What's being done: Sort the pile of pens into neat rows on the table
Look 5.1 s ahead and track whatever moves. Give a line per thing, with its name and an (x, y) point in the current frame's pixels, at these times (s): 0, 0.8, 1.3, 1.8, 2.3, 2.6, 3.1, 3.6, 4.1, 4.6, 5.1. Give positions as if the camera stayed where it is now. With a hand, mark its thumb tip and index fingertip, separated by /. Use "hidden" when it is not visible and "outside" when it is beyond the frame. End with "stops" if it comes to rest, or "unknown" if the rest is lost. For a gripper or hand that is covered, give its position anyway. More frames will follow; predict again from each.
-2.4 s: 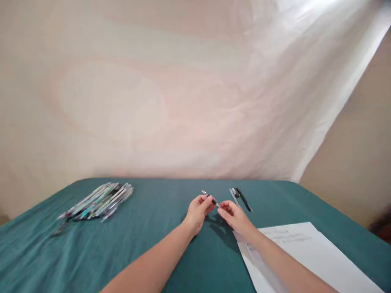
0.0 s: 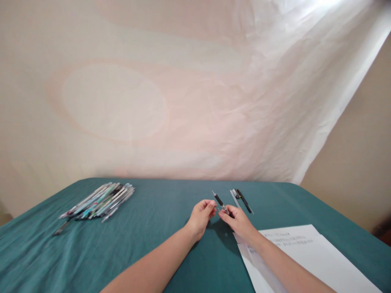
clear pen with black grip: (224, 206) (223, 206) (219, 207) (218, 208) (216, 209) (227, 202) (229, 198) (234, 205) stops
thin black ink refill: hidden hidden hidden hidden (189, 188) (196, 195) (207, 208) (212, 213) (226, 199) hidden hidden
left hand: (215, 202)/(216, 205) (214, 201)/(214, 205) (210, 197)/(209, 197) (209, 196)/(207, 198) (179, 182)/(178, 185) (186, 187)/(185, 189) (200, 194)/(198, 197) (205, 197)/(203, 200) (207, 200)/(206, 198) (200, 192)/(208, 197) (200, 192)/(212, 197)
right hand: (221, 212)/(222, 217) (221, 211)/(219, 217) (222, 208)/(218, 216) (220, 210)/(217, 217) (221, 213)/(219, 223) (231, 206)/(227, 202) (233, 199)/(231, 197) (212, 207)/(213, 213) (227, 199)/(228, 202) (212, 203)/(211, 204) (205, 209)/(202, 210)

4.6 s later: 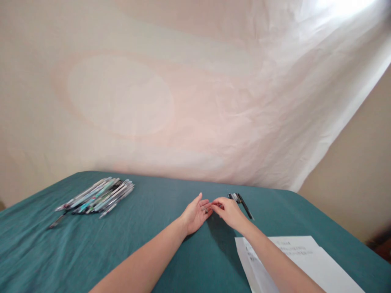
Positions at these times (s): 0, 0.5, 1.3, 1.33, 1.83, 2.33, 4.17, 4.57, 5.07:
left hand: (202, 194)/(210, 200) (202, 194)/(214, 200) (203, 195)/(210, 201) (203, 195)/(210, 201) (204, 196)/(210, 202) (249, 283)/(246, 239) outside/(243, 292) (127, 198)/(129, 195) (131, 198)/(120, 189)
right hand: (214, 205)/(212, 206) (206, 211)/(203, 213) (227, 198)/(225, 202) (227, 199)/(226, 202) (230, 200)/(228, 204) unknown

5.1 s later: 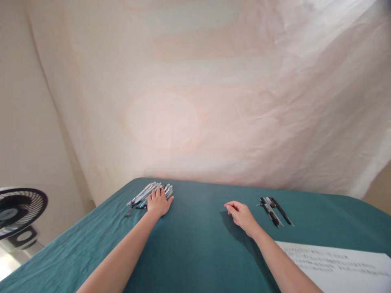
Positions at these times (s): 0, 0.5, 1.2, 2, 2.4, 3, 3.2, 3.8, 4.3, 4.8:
pale blue pen: hidden hidden (201, 195) (238, 215) (238, 216) (239, 216) (239, 217) (240, 219) (238, 221) (241, 222)
pale blue pen cap: hidden hidden (211, 183) (241, 197) (240, 197) (240, 198) (240, 197) (242, 198) (243, 199) (260, 190)
left hand: (173, 196)/(164, 188) (176, 199)/(170, 194) (208, 188)/(205, 192) (242, 201)/(244, 204) (241, 202)/(244, 203) (242, 202)/(244, 203) (242, 202)/(244, 203) (244, 202)/(245, 205) (245, 201)/(249, 208) (245, 206)/(251, 208)
right hand: (228, 205)/(225, 207) (228, 205)/(225, 207) (230, 198)/(227, 200) (259, 202)/(254, 203) (259, 198)/(254, 199) (263, 204)/(258, 202) (266, 203)/(262, 203) (244, 194)/(243, 201) (242, 196)/(244, 206) (258, 188)/(258, 188)

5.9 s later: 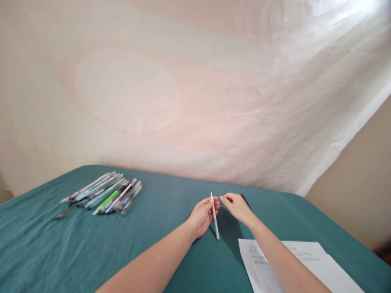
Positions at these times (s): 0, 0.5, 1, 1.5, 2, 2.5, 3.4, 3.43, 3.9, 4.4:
left hand: (214, 199)/(217, 199) (209, 194)/(211, 193) (209, 195)/(211, 193) (210, 196)/(211, 197) (209, 195)/(207, 200) (209, 195)/(207, 201) (209, 195)/(213, 193) (209, 195)/(213, 193) (209, 195)/(212, 194) (206, 193)/(207, 193)
right hand: (222, 197)/(223, 204) (215, 206)/(213, 215) (215, 207)/(214, 219) (213, 211)/(213, 218) (215, 209)/(212, 219) (213, 212)/(211, 216) (214, 211)/(213, 215) stops

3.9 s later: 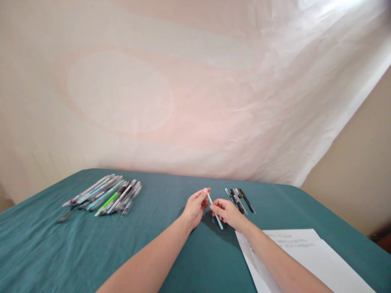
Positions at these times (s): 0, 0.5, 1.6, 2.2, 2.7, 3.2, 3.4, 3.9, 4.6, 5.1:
pale blue pen: (214, 209) (215, 210) (230, 202) (231, 202) hidden hidden hidden hidden (233, 205) (233, 205)
thin ink refill with clear end: hidden hidden (198, 199) (207, 210) (211, 211) (221, 203) (226, 200) hidden hidden hidden
left hand: (207, 191)/(209, 189) (204, 189)/(205, 189) (191, 182)/(192, 186) (205, 190)/(205, 196) (206, 191)/(208, 195) (203, 190)/(205, 191) (205, 190)/(207, 191) (211, 193)/(215, 196) (210, 193)/(218, 203) (210, 193)/(218, 204)
right hand: (212, 206)/(213, 211) (211, 207)/(214, 210) (226, 199)/(227, 198) (229, 200)/(231, 198) (213, 204)/(212, 208) (221, 203)/(220, 205) (228, 202)/(227, 201) (223, 196)/(220, 197) (226, 188)/(226, 190) (226, 189)/(225, 190)

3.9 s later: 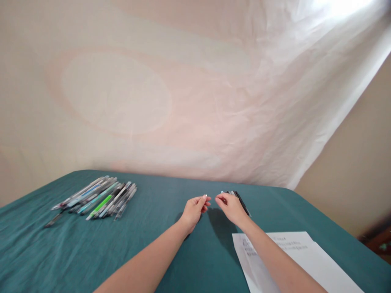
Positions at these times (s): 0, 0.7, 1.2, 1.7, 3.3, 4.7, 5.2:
white pen: hidden hidden hidden hidden (150, 190) (206, 239) (205, 240)
whitish pen cap: hidden hidden hidden hidden (161, 174) (216, 213) (215, 213)
left hand: (207, 196)/(211, 199) (207, 196)/(214, 206) (207, 196)/(214, 207) (189, 203)/(190, 200) (154, 187)/(151, 195) (218, 214)/(221, 223) (218, 214)/(220, 225)
right hand: (219, 199)/(216, 200) (222, 191)/(222, 193) (223, 192)/(221, 193) (207, 230)/(203, 232) (207, 229)/(203, 232) (220, 209)/(212, 213) (219, 210)/(212, 214)

